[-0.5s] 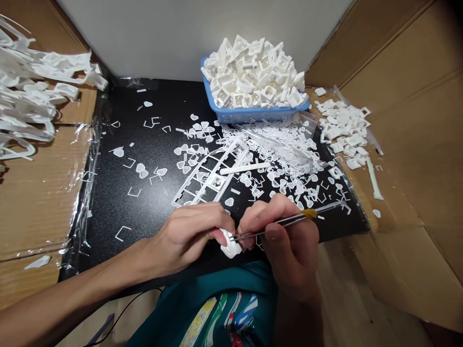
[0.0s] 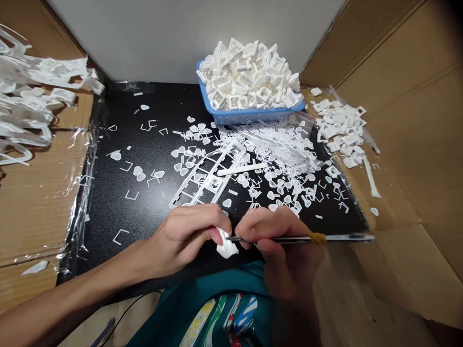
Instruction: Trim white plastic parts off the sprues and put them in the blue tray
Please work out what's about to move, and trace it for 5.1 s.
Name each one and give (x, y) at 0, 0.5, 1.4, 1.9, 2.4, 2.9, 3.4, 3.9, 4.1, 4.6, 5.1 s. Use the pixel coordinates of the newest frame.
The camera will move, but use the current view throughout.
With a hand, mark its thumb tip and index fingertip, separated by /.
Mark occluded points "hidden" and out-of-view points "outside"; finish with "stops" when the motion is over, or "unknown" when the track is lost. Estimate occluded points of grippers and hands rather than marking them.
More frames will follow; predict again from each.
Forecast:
small white plastic part: (226, 245) (226, 246) (226, 259) (228, 238) (227, 229) (227, 229) (228, 229) (226, 226) (227, 226) (229, 230) (225, 222)
metal tweezers with yellow band: (298, 239) (291, 229) (299, 238) (303, 222) (288, 219) (279, 213) (277, 208) (281, 217) (280, 214) (278, 215) (289, 212)
left hand: (217, 226)/(226, 244) (221, 227)/(230, 245) (235, 244)/(227, 260) (224, 224)/(229, 234) (220, 223)/(227, 226) (221, 223)/(225, 228) (220, 222)/(225, 227) (221, 221)/(223, 225) (220, 222)/(222, 226) (217, 225)/(225, 232) (219, 209)/(222, 216)
right hand: (260, 239)/(251, 249) (268, 231)/(254, 234) (276, 248)/(260, 249) (294, 214)/(274, 228) (265, 215)/(252, 230) (260, 210)/(246, 224) (265, 206)/(253, 225) (263, 215)/(247, 223) (260, 211)/(247, 222) (257, 212)/(245, 227) (280, 209)/(264, 223)

